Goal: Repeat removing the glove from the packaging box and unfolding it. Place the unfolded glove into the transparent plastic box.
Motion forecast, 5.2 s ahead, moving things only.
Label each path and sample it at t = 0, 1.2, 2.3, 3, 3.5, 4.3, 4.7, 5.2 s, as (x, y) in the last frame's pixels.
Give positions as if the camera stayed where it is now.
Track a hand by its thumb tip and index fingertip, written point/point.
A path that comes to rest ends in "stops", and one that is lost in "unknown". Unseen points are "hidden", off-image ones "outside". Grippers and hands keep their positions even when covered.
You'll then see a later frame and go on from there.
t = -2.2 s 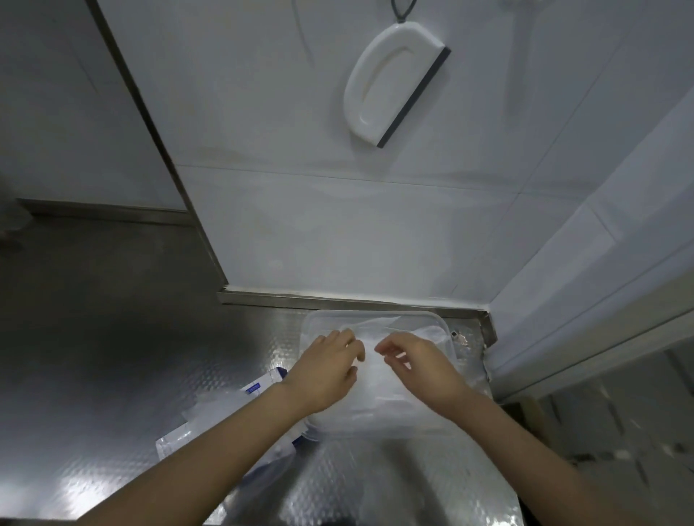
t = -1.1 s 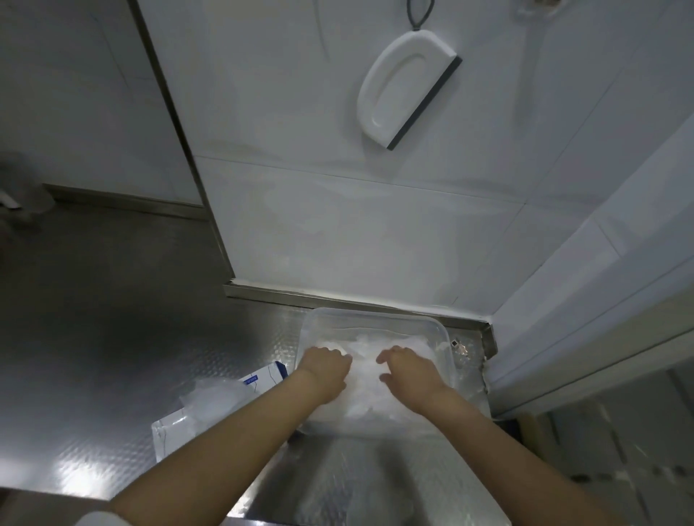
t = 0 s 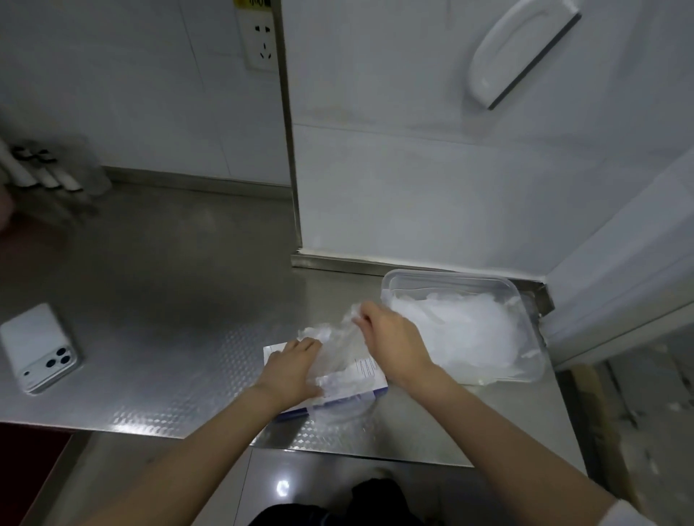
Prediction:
white and blue glove packaging box: (325, 377) (333, 363) (333, 363) (333, 363) (333, 363) (333, 363) (326, 360) (322, 367)
clear disposable glove: (339, 347) (414, 307) (472, 296) (455, 328) (440, 335) hidden hidden hidden
clear disposable glove: hidden hidden hidden (343, 326) (343, 326) (333, 348) (328, 358) (331, 358)
left hand: (324, 386)/(322, 340) (389, 283)/(377, 286) (436, 299)/(442, 299) (436, 324)/(430, 321) (401, 349)/(419, 310) (357, 321)/(373, 306) (315, 386)/(333, 347) (309, 397)/(327, 349)
right hand: (354, 311)/(363, 321) (431, 293)/(435, 278) (510, 304)/(489, 285) (461, 310)/(448, 305) (456, 354)/(446, 311) (401, 360)/(382, 338) (377, 429)/(361, 402) (376, 350)/(358, 342)

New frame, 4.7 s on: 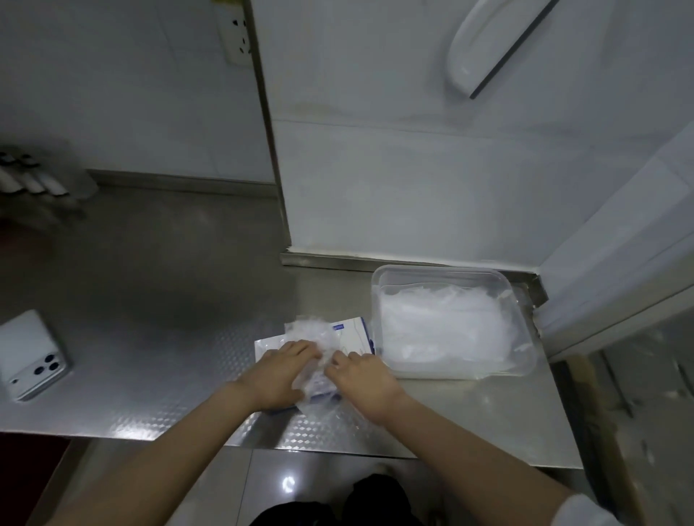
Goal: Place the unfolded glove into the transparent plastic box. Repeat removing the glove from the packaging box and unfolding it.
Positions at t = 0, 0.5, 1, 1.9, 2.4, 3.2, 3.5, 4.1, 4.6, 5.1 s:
clear disposable glove: (314, 358) (315, 358) (350, 321) (396, 302) (384, 312) (400, 318) (407, 311) (449, 314) (466, 233) (445, 297)
left hand: (304, 387)/(322, 346) (299, 397)/(316, 348) (299, 397)/(316, 352) (375, 280)/(379, 284) (341, 292)/(342, 296) (318, 364)/(326, 363) (333, 329)/(341, 331) (401, 274)/(404, 274) (402, 243)/(411, 245) (383, 288)/(410, 288)
right hand: (367, 428)/(351, 401) (363, 349)/(346, 341) (404, 287)/(393, 292) (389, 280)/(392, 273) (400, 287)/(400, 299) (428, 290)/(421, 298) (434, 285)/(428, 292) (477, 276)/(470, 284) (501, 257)/(486, 256) (430, 334)/(422, 335)

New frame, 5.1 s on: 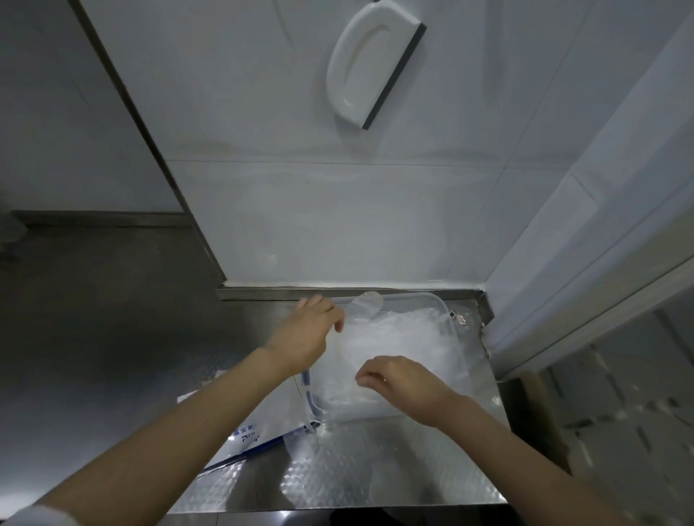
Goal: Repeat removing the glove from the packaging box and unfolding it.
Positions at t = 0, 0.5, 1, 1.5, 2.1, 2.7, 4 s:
clear disposable glove: (363, 336) (375, 363) (376, 361) hidden hidden hidden hidden
clear disposable glove: hidden (236, 395) (236, 395) (236, 395) (263, 392) (318, 335) (326, 328)
left hand: (310, 325)/(341, 322) (348, 387)/(363, 342) (357, 363)/(351, 336) (236, 375)/(261, 360) (242, 427)/(257, 379) (316, 335)/(303, 270) (271, 286)/(291, 262)
right hand: (358, 372)/(354, 373) (384, 380)/(373, 339) (392, 357)/(386, 336) (273, 420)/(274, 368) (308, 354)/(296, 337) (344, 337)/(340, 329) (361, 315)/(364, 315)

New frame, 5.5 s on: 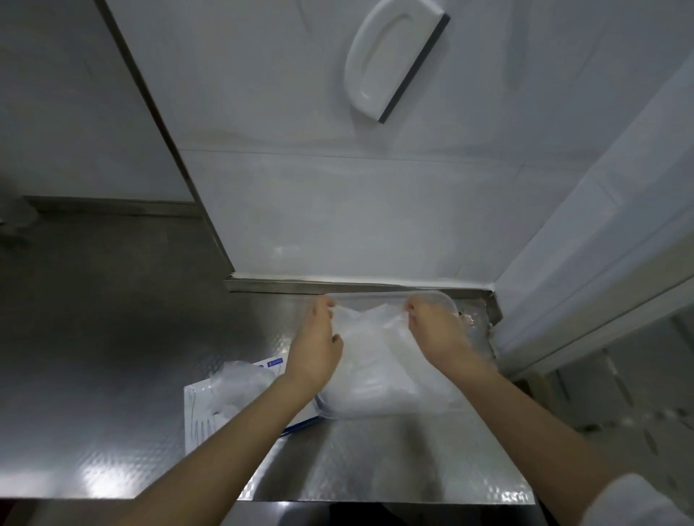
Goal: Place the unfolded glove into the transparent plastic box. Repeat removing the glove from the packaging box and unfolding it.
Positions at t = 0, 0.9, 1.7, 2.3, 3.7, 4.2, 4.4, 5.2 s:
clear disposable glove: (239, 387) (239, 387) (239, 387) (242, 392) (279, 331) (335, 321) (342, 325) (383, 347)
left hand: (335, 333)/(334, 304) (346, 360)/(366, 330) (347, 352)/(356, 331) (221, 404)/(234, 367) (221, 361)/(233, 321) (333, 290)/(336, 296) (343, 274)/(352, 277) (346, 338)/(344, 351)
right hand: (418, 311)/(408, 310) (388, 363)/(377, 335) (393, 350)/(387, 332) (261, 400)/(251, 364) (343, 279)/(337, 293) (358, 290)/(367, 274) (362, 316)/(355, 308) (388, 299)/(399, 301)

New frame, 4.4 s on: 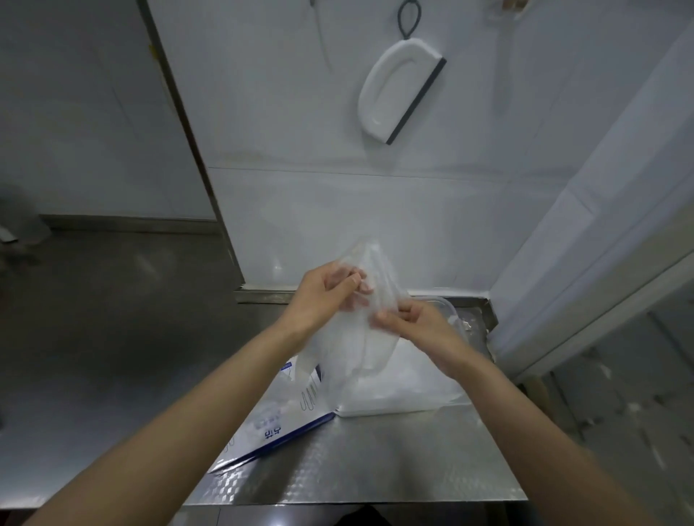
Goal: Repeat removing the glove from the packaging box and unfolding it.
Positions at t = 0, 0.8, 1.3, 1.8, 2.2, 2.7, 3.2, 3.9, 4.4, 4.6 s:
clear disposable glove: (356, 323) (390, 349) (393, 356) (386, 362) (386, 362) hidden hidden hidden hidden hidden
clear disposable glove: hidden (259, 391) (259, 391) (259, 391) (259, 391) (262, 394) (265, 397) (329, 350) (364, 336) (365, 345)
left hand: (357, 277)/(365, 279) (356, 340)/(355, 352) (371, 371)/(380, 348) (348, 378)/(370, 353) (360, 377)/(366, 353) (271, 360)/(265, 345) (255, 417)/(254, 380) (310, 347)/(296, 279) (347, 299)/(350, 303) (347, 308)/(351, 309)
right hand: (374, 315)/(367, 308) (394, 305)/(403, 307) (381, 325)/(378, 313) (403, 372)/(394, 340) (403, 360)/(401, 337) (286, 391)/(270, 363) (303, 372)/(292, 367) (360, 305)/(354, 322) (366, 331)/(380, 314) (382, 320)/(378, 324)

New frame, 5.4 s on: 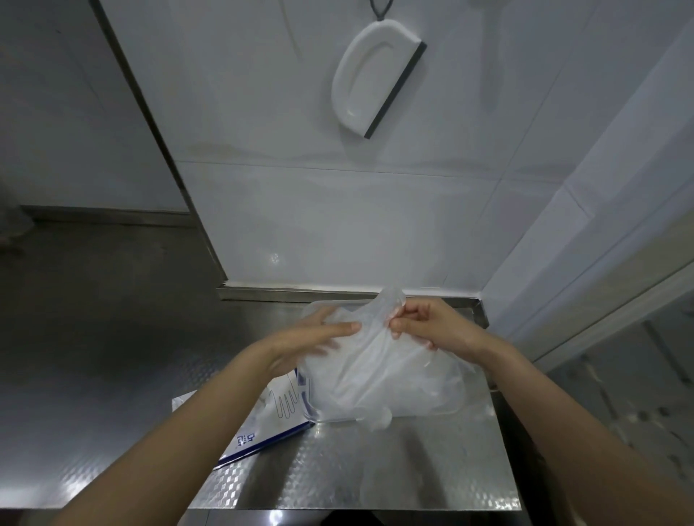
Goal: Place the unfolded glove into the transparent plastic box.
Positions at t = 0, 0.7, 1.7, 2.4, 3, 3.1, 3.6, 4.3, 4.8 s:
white and blue glove packaging box: (247, 414) (247, 414) (247, 414) (247, 414) (247, 414) (247, 414) (231, 420) (239, 423) (229, 428)
clear disposable glove: (374, 358) (370, 351) (367, 367) (367, 371) hidden hidden hidden hidden hidden
clear disposable glove: hidden (231, 395) (231, 395) (231, 395) (228, 401) (227, 402) (225, 406) (244, 367) (255, 352)
left hand: (366, 326)/(350, 309) (327, 320)/(321, 331) (353, 372)/(364, 333) (327, 380)/(357, 345) (280, 351)/(297, 332) (250, 368)/(259, 343) (229, 428)/(234, 384) (229, 426)/(231, 380) (261, 358)/(259, 338)
right hand: (387, 320)/(387, 325) (408, 312)/(412, 321) (377, 359)/(360, 344) (385, 383)/(371, 344) (324, 358)/(316, 341) (296, 368)/(285, 350) (262, 394)/(254, 386) (301, 318)/(296, 323) (292, 327)/(283, 334)

